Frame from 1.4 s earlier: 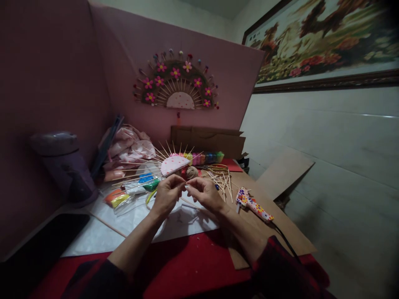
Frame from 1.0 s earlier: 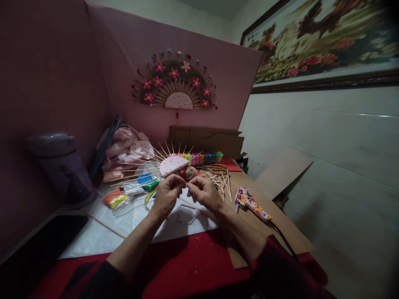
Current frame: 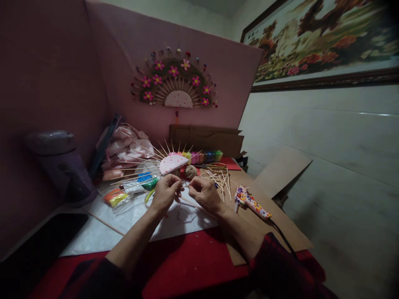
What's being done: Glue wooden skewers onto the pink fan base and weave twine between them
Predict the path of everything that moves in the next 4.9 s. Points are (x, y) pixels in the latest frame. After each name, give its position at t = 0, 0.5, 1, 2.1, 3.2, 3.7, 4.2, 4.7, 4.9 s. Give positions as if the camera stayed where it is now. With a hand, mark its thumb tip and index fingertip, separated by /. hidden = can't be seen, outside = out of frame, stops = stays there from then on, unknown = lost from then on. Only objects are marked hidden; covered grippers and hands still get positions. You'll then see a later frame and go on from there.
left hand: (184, 181)/(180, 183) (190, 185)/(188, 186) (189, 183)/(187, 184) (185, 183)/(182, 190) (184, 184)/(182, 191) (184, 186)/(183, 192) (184, 183)/(179, 189) (187, 182)/(185, 182) (190, 183)/(187, 184)

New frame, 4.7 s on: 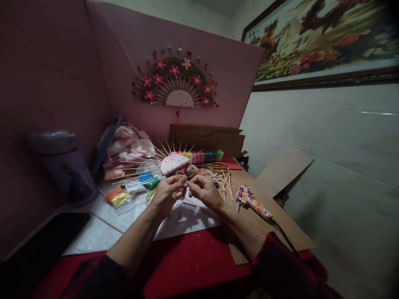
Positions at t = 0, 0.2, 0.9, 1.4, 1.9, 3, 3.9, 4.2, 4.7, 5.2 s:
strand of jute twine: (187, 182) (187, 183) (185, 188) (185, 191) (187, 185) (190, 187) (192, 191) (192, 192) (188, 183) (186, 185)
left hand: (189, 181)/(187, 181) (192, 183)/(189, 183) (185, 177)/(182, 179) (185, 178)/(180, 181) (189, 181)/(188, 183) (195, 188)/(190, 194) (192, 192)/(189, 194) (192, 193)/(190, 195) (189, 181)/(186, 182) (188, 180)/(186, 185)
right hand: (188, 184)/(191, 189) (188, 183)/(191, 188) (191, 195)/(193, 197) (193, 204)/(195, 205) (188, 179)/(189, 187) (188, 182)/(191, 185) (193, 188)/(191, 188) (193, 191)/(191, 189) (191, 177)/(189, 182) (184, 186)/(188, 190)

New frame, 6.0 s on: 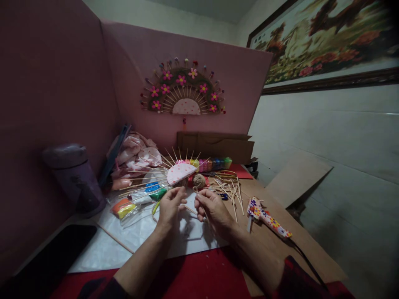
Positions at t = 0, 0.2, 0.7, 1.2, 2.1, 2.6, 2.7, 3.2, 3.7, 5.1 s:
strand of jute twine: (196, 194) (194, 192) (195, 197) (195, 198) (207, 187) (200, 193) (202, 191) (203, 189) (205, 187) (201, 195)
left hand: (187, 187)/(184, 190) (181, 184)/(177, 191) (197, 192)/(195, 196) (202, 196)/(198, 198) (200, 195)/(197, 198) (199, 195)/(196, 199) (198, 195)/(196, 199) (195, 192)/(192, 196) (197, 192)/(196, 196) (204, 197)/(199, 201)
right hand: (196, 194)/(198, 200) (197, 192)/(200, 199) (195, 196)/(195, 205) (197, 200)/(195, 205) (220, 178)/(216, 179) (206, 192)/(200, 195) (211, 189)/(204, 193) (216, 182)/(210, 181) (215, 181)/(212, 186) (203, 191)/(204, 195)

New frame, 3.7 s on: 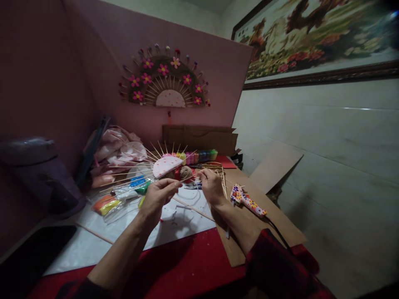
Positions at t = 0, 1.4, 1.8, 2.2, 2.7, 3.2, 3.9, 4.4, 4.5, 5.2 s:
strand of jute twine: (190, 178) (185, 185) (187, 180) (183, 186) (193, 181) (195, 178) (181, 184) (175, 179) (176, 178) (173, 175)
left hand: (181, 182)/(181, 186) (188, 187)/(184, 191) (185, 186)/(183, 192) (186, 186)/(182, 197) (182, 189)/(181, 195) (179, 188)/(177, 196) (165, 191)/(165, 199) (174, 184)/(174, 189) (170, 185)/(171, 190) (160, 185)/(161, 188)
right hand: (200, 172)/(197, 177) (187, 181)/(189, 185) (194, 173)/(194, 174) (183, 186)/(181, 186) (211, 160)/(211, 166) (218, 155)/(217, 164) (191, 164)/(190, 169) (178, 166)/(181, 171) (181, 165)/(186, 169) (185, 164)/(188, 162)

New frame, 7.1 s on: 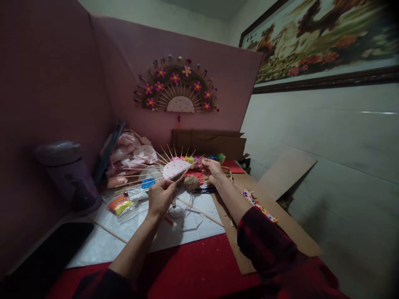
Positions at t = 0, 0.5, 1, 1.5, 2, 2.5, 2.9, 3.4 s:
strand of jute twine: (187, 171) (200, 176) (203, 177) (203, 177) (189, 177) (192, 183) (201, 189) (208, 185)
left hand: (176, 183)/(175, 188) (189, 189)/(185, 192) (190, 190)/(186, 192) (189, 191)/(187, 192) (183, 181)/(178, 183) (193, 188)/(190, 191) (200, 202)/(196, 205) (201, 197)/(198, 199)
right hand: (201, 162)/(203, 160) (217, 162)/(221, 164) (219, 161)/(222, 162) (217, 161)/(221, 164) (200, 171)/(202, 178) (194, 174)/(194, 178) (207, 162)/(210, 166) (217, 159)/(221, 163)

